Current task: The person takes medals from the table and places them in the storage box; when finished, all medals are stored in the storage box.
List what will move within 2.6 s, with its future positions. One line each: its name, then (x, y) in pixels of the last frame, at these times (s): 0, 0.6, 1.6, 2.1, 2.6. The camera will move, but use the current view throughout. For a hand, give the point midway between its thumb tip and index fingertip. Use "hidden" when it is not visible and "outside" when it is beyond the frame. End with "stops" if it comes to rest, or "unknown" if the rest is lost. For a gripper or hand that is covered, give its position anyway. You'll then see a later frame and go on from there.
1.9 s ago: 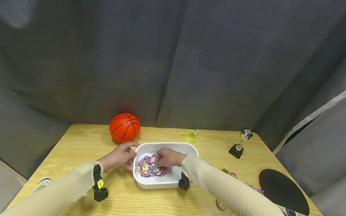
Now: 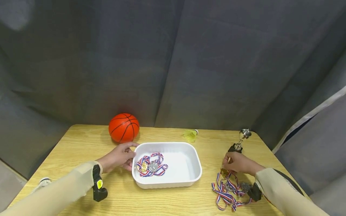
gold medal with striped ribbon: (224, 172) (224, 171) (222, 164) (225, 149) (227, 130)
right hand: (227, 165) (228, 170) (227, 160) (230, 146) (233, 128)

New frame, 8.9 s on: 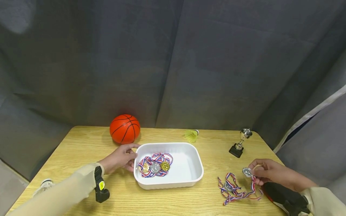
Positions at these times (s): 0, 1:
silver medal with striped ribbon: (248, 173) (240, 124)
right hand: (253, 170) (246, 124)

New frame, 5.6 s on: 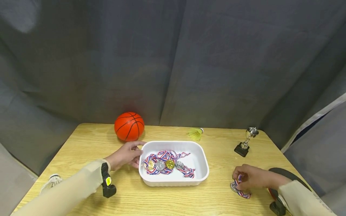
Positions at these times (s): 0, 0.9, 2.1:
silver medal with striped ribbon: (235, 187) (236, 182) (209, 140)
right hand: (238, 181) (240, 181) (214, 139)

